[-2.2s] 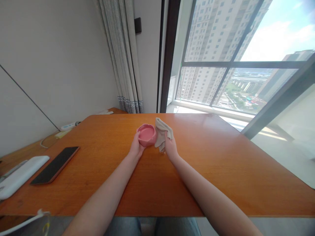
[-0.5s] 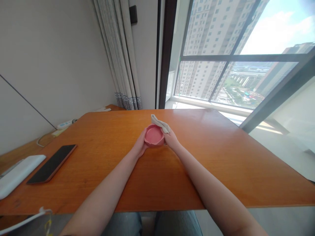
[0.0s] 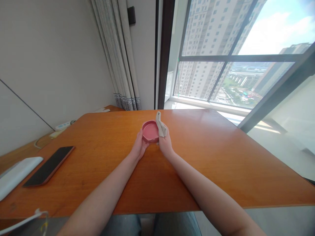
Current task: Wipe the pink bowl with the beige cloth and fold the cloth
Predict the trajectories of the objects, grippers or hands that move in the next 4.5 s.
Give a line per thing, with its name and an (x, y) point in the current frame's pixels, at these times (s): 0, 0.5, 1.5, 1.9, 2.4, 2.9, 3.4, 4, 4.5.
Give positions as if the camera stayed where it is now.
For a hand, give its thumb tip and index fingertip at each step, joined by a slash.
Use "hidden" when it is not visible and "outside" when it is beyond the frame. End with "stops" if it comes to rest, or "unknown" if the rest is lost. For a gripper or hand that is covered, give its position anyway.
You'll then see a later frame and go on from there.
pink bowl: (151, 132) (148, 131) (154, 136) (149, 133) (153, 137) (152, 140) (153, 134) (146, 132) (150, 135)
beige cloth: (161, 127) (160, 129) (163, 124) (161, 129) (162, 126) (159, 127) (163, 126) (156, 139) (161, 134)
left hand: (142, 129)/(148, 127) (144, 130)/(145, 127) (146, 129)/(152, 129) (147, 132)/(144, 129) (149, 134)/(151, 132) (148, 130)/(153, 131) (149, 133)/(147, 134) (141, 131)/(142, 128) (144, 133)/(147, 132)
right hand: (159, 130)/(159, 121) (159, 130)/(160, 121) (161, 127)/(160, 122) (158, 131)/(159, 124) (161, 128)/(158, 123) (160, 129)/(156, 122) (161, 128)/(159, 121) (157, 130)/(154, 130) (160, 128)/(157, 128)

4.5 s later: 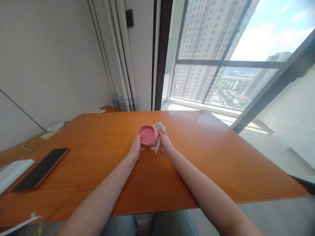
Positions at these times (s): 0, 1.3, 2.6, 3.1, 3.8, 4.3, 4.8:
pink bowl: (148, 136) (153, 138) (151, 135) (162, 131) (177, 126) (199, 129) (199, 131)
beige cloth: (159, 134) hidden (163, 131) (148, 147) (146, 147) stops
left hand: (142, 134)/(145, 133) (147, 134)/(151, 135) (149, 135)/(148, 133) unknown

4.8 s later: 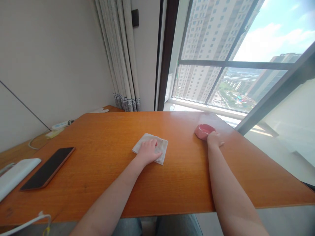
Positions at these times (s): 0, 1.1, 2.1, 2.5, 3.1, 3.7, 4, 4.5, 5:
beige cloth: (151, 148) (149, 138) (153, 138) (152, 138) (153, 139) (154, 139) (154, 145) (152, 143) (155, 142)
left hand: (161, 153)/(157, 148) (125, 134)/(124, 135) (134, 139)/(130, 139) (132, 137)/(130, 139) (131, 140)/(132, 138) (145, 139)/(144, 134) (149, 138)/(148, 137) (134, 139)/(129, 138) (138, 139)/(135, 140)
right hand: (215, 133)/(214, 132) (169, 141)/(166, 137) (174, 139)/(171, 139) (171, 141)/(169, 141) (174, 142)/(172, 143) (165, 138)/(165, 133) (161, 139)/(164, 138) (164, 139)/(172, 133) (160, 141)/(164, 133)

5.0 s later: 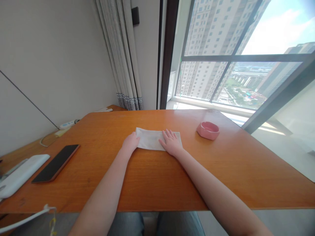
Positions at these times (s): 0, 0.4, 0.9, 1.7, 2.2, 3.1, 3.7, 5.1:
beige cloth: (156, 140) (146, 142) (146, 138) (153, 137) (155, 138) (224, 155) (230, 157) (230, 157)
left hand: (139, 137)/(136, 138) (126, 136)/(121, 136) (124, 130)/(124, 131) (160, 143)/(161, 142) (155, 140)/(153, 134) (156, 143)/(155, 137) (151, 139)/(153, 134) (150, 140)/(150, 134)
right hand: (160, 139)/(165, 131) (156, 151)/(160, 137) (156, 148)/(161, 136) (162, 141)/(163, 135) (157, 145)/(157, 137) (237, 159)/(228, 153) (153, 140)/(152, 134) (153, 140)/(154, 132)

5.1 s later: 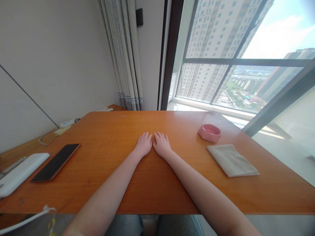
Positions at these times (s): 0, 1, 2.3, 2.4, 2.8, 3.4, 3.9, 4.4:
pink bowl: (210, 133) (172, 127) (105, 131) (102, 131) stops
beige cloth: (232, 161) (232, 161) (232, 161) (232, 161) (232, 161) (213, 155) (121, 158) (84, 159)
left hand: (151, 141)/(151, 135) (152, 141)/(153, 130) (112, 137)/(106, 134) (110, 137)/(104, 133) (109, 137)/(104, 133) (137, 142)/(140, 138) (137, 169)/(139, 159) (102, 162)/(103, 158)
right hand: (154, 141)/(155, 133) (169, 131)/(170, 134) (159, 139)/(160, 130) (159, 140)/(160, 131) (171, 140)/(172, 136) (212, 151)/(214, 150) (159, 140)/(156, 136) (160, 140)/(157, 139)

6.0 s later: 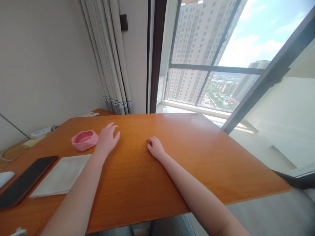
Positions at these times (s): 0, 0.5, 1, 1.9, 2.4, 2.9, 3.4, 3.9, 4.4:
pink bowl: (85, 140) (85, 139) (130, 133) (145, 147) (145, 147) (145, 147) (145, 147) (145, 147) (140, 139)
beige cloth: (64, 175) (64, 175) (64, 175) (64, 175) (81, 176) (106, 162) (145, 139) (153, 135) (144, 144)
left hand: (119, 133)/(118, 128) (99, 137)/(92, 137) (134, 140)/(132, 140) (102, 138)/(106, 134) (74, 166)/(83, 160) unknown

